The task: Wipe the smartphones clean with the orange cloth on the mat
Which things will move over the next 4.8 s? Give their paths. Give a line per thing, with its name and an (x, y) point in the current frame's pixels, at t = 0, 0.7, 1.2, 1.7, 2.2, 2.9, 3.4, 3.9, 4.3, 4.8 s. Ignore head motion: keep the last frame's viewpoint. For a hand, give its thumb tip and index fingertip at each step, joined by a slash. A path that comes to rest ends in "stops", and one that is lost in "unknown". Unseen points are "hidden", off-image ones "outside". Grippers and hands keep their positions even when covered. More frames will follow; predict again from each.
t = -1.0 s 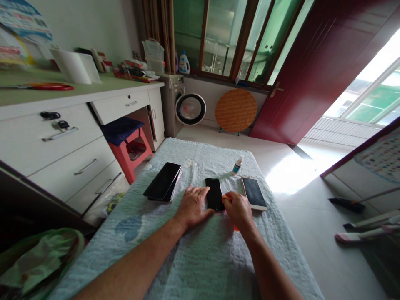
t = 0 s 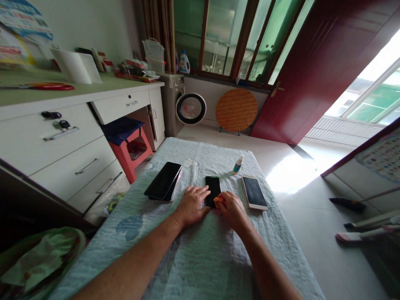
silver iPhone with black screen: (213, 192) (213, 192) (213, 190) (213, 192) (213, 192) (211, 192) (209, 185) (208, 183) (208, 182) (210, 185)
orange cloth: (219, 201) (220, 200) (210, 201) (223, 205) (228, 214) (229, 214) (226, 212) (221, 213) stops
left hand: (210, 208)/(212, 193) (208, 208)/(212, 194) (206, 207)/(212, 194) (207, 208)/(212, 194) (209, 211)/(211, 193) (211, 210)/(210, 191) (210, 201)/(207, 199) (207, 199)/(206, 195) (202, 195)/(203, 195) (209, 198)/(206, 201)
right hand: (218, 200)/(217, 204) (219, 199)/(218, 203) (209, 200)/(208, 203) (221, 201)/(221, 204) (223, 201)/(222, 203) (222, 196)/(223, 198) (221, 195)/(221, 196) unknown

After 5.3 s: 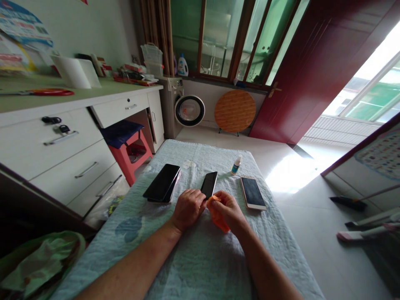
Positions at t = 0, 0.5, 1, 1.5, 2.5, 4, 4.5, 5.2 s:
silver iPhone with black screen: (208, 186) (208, 187) (206, 191) (204, 191) (206, 195) stops
orange cloth: (217, 215) (218, 215) (218, 214) (220, 214) (219, 214) (207, 206) (214, 211) (203, 210)
left hand: (206, 200)/(205, 201) (207, 201)/(206, 200) (203, 202)/(205, 189) (199, 204)/(201, 188) (208, 210)/(205, 192) (207, 214)/(206, 196) (206, 215)/(206, 196) (203, 216)/(206, 196)
right hand: (211, 201)/(214, 202) (212, 200)/(214, 202) (213, 199)/(213, 199) (214, 196)/(216, 197) (213, 199)/(213, 201) (210, 207)/(203, 209) (218, 210)/(211, 214) (202, 211)/(199, 216)

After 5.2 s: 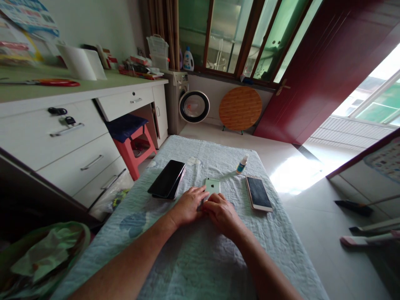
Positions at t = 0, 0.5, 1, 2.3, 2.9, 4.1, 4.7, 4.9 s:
orange cloth: (208, 208) (216, 214) (208, 210) (218, 212) stops
left hand: (208, 215)/(210, 194) (203, 213)/(209, 193) (199, 210)/(210, 194) (207, 213)/(210, 194) stops
right hand: (207, 209)/(204, 214) (219, 212)/(215, 216) (208, 208)/(208, 212) (217, 211)/(216, 213) stops

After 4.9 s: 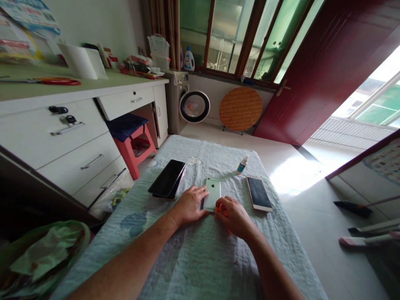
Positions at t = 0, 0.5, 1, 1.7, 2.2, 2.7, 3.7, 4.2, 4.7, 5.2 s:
orange cloth: (219, 211) (220, 211) (219, 211) (220, 203) (216, 207) (224, 211) (211, 209) (222, 198) stops
right hand: (219, 213)/(217, 211) (219, 213)/(217, 211) (219, 213)/(216, 211) (219, 201)/(219, 202) (216, 204)/(215, 208) (217, 194)/(216, 200) (211, 204)/(210, 211) (218, 181)/(216, 185) (207, 178)/(206, 183) (219, 177)/(217, 180)

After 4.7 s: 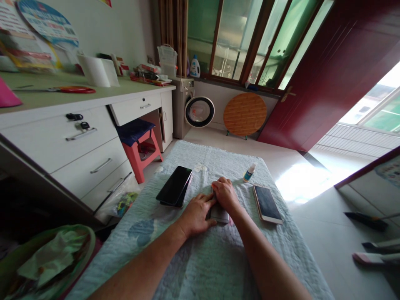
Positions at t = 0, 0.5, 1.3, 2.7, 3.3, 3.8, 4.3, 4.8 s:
orange cloth: (229, 205) (229, 204) (229, 202) (222, 203) (223, 187) (221, 187) (218, 186) (219, 195)
right hand: (214, 185)/(212, 190) (226, 185)/(223, 188) (224, 183)/(222, 186) (221, 199)/(218, 204) (224, 194)/(218, 188) (219, 199)/(214, 199) (221, 196)/(214, 187) (222, 198)/(216, 197)

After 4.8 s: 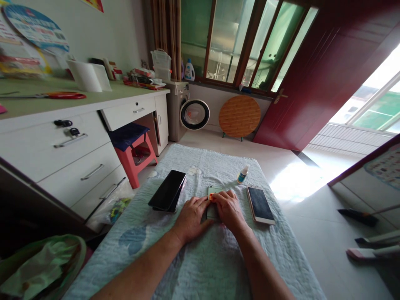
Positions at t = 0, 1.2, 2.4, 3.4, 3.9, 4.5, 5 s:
orange cloth: (212, 197) (214, 194) (216, 193) (216, 194) (219, 192) (217, 195) (216, 205)
right hand: (215, 200)/(210, 200) (216, 197)/(212, 195) (216, 196)/(212, 193) (218, 198)/(213, 198) (220, 195)/(215, 195) (218, 196)/(214, 198) (219, 207)/(213, 209)

